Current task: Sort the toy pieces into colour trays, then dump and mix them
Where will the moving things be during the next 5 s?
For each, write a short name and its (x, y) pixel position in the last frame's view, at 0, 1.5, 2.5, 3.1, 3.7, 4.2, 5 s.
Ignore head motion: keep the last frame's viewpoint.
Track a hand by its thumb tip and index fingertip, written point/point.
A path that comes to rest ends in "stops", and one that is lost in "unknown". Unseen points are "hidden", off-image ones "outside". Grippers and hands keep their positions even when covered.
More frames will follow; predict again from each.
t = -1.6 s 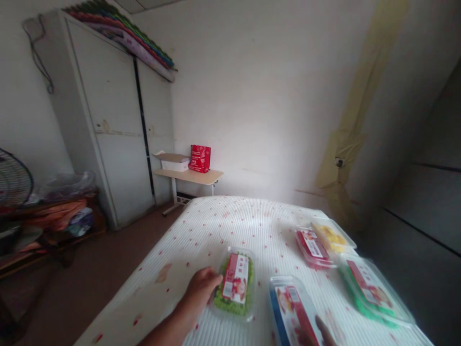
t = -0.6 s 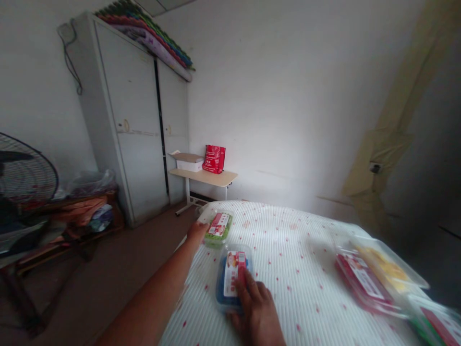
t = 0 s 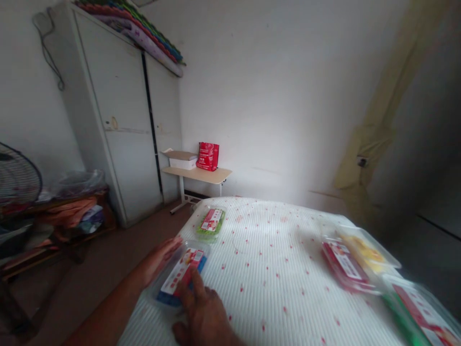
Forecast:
clear box of red pieces: (346, 264) (331, 262) (247, 242) (234, 230) stops
clear box of dark green pieces: (421, 315) (421, 315) (421, 315) (421, 315) (347, 311) (285, 307) (217, 285)
left hand: (182, 240)/(185, 241) (178, 260)/(182, 251) (176, 259)/(179, 251) (172, 256)/(178, 247) (169, 256)/(174, 249) (157, 272)/(166, 258) (161, 283)/(165, 258)
right hand: (183, 326)/(185, 278) (330, 277)/(327, 253) (244, 265)/(247, 235) (232, 252)/(236, 227) unknown

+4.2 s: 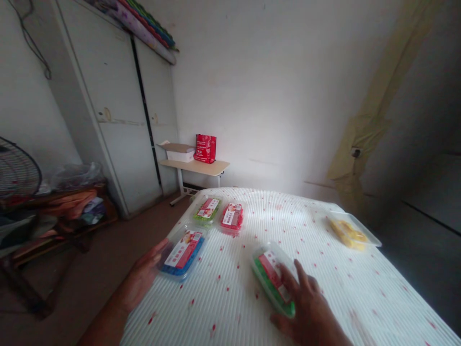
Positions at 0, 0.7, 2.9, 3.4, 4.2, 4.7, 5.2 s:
clear box of dark green pieces: (275, 279) (215, 262) stops
clear plastic tray: (351, 233) (351, 233) hidden outside outside outside outside
clear plastic lid: (354, 229) (354, 229) hidden outside outside outside outside
bunch of yellow snowflake pieces: (349, 234) (349, 234) hidden outside outside outside outside
left hand: (160, 252)/(168, 241) (165, 261)/(167, 241) (170, 339)/(172, 340) (160, 344)/outside (153, 292)/(152, 299) (139, 286)/(148, 292) (112, 294)/(126, 292)
right hand: (283, 313)/(282, 267) (223, 302)/(225, 257) unknown

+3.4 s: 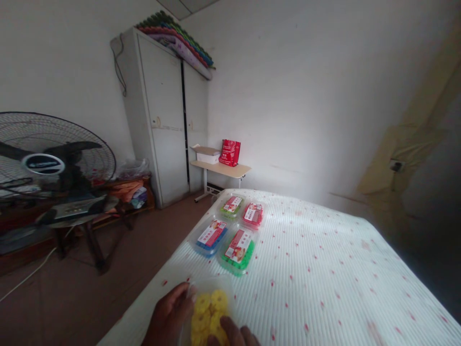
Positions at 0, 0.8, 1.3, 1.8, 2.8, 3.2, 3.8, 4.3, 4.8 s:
clear plastic tray: (210, 315) (180, 303) (182, 297) (183, 299) hidden hidden (293, 276) (297, 275) (294, 279)
clear plastic lid: (210, 311) (179, 299) (182, 293) (182, 295) hidden hidden (296, 273) (302, 270) (300, 275)
bunch of yellow snowflake pieces: (210, 318) (181, 305) (183, 299) (184, 301) hidden hidden (293, 278) (297, 278) (294, 283)
left hand: (197, 293)/(194, 305) (191, 258)/(190, 264) (183, 251)/(187, 258) (165, 252)/(173, 254) unknown

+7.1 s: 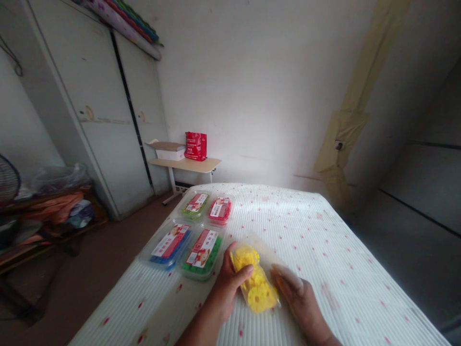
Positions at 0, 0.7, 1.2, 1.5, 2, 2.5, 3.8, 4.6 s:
clear plastic tray: (254, 278) (253, 284) (255, 283) (260, 279) (268, 270) (262, 262) (278, 247) (290, 223)
clear plastic lid: (272, 271) (285, 266) (295, 255) (295, 255) (297, 258) (297, 258) (302, 247) (341, 246)
bunch of yellow snowflake pieces: (254, 281) (261, 292) (266, 292) (269, 292) stops
left hand: (250, 266)/(235, 241) (249, 260)/(239, 243) (248, 256)/(239, 240) (256, 247)/(247, 230) (271, 254)/(259, 221) (261, 238)/(250, 218) (268, 242)/(259, 227) (280, 218)/(274, 208)
right hand: (276, 279)/(269, 270) (291, 270)/(284, 265) (297, 264)/(292, 261) (296, 264)/(291, 261) (296, 264)/(291, 261) (297, 264)/(292, 261) (303, 261)/(297, 255) (339, 259)/(330, 253)

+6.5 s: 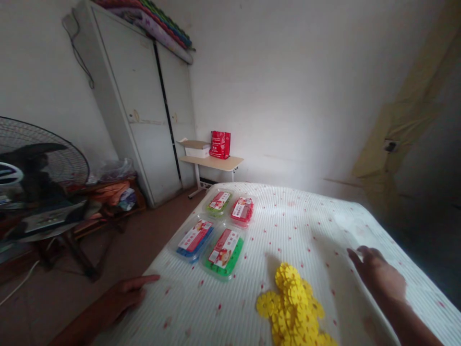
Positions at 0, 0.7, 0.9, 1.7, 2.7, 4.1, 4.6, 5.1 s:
clear box of dark green pieces: (225, 251) (225, 251) (225, 249) (243, 273) (255, 275) (267, 260) (262, 258) (259, 259)
clear plastic tray: (153, 310) (170, 307) (170, 307) hidden hidden hidden hidden hidden
left hand: (150, 286)/(161, 279) (161, 284)/(168, 276) (175, 287)/(184, 283) (244, 264)/(246, 257) (256, 266)/(254, 251) (274, 266)/(254, 240) (269, 265)/(247, 238) (264, 269)/(246, 239)
right hand: (350, 251)/(355, 254) (233, 280)/(230, 273) (223, 278)/(220, 273) (260, 304)/(261, 303) (289, 336)/(283, 300) (286, 298)/(290, 304) (277, 301)/(280, 301) (274, 304)/(271, 282)

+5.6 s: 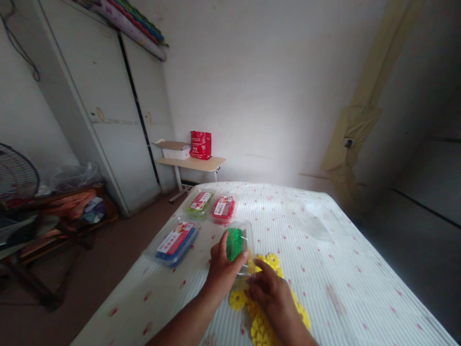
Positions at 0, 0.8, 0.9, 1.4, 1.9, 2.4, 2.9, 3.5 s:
clear box of dark green pieces: (238, 250) (237, 251) (237, 252) (238, 252) (243, 262) (245, 262) (247, 260) (239, 256)
left hand: (241, 252)/(226, 233) (239, 252)/(224, 235) (240, 254)/(224, 235) (240, 257)/(225, 236) (245, 272)/(231, 241) (247, 275)/(233, 243) (249, 270)/(236, 242) (241, 262)/(227, 238)
right hand: (252, 289)/(251, 263) (253, 280)/(248, 276) (253, 276)/(250, 279) (256, 277)/(251, 273) (262, 250)/(259, 245) (267, 254)/(262, 251) (271, 268)/(270, 247) (256, 257)/(253, 243)

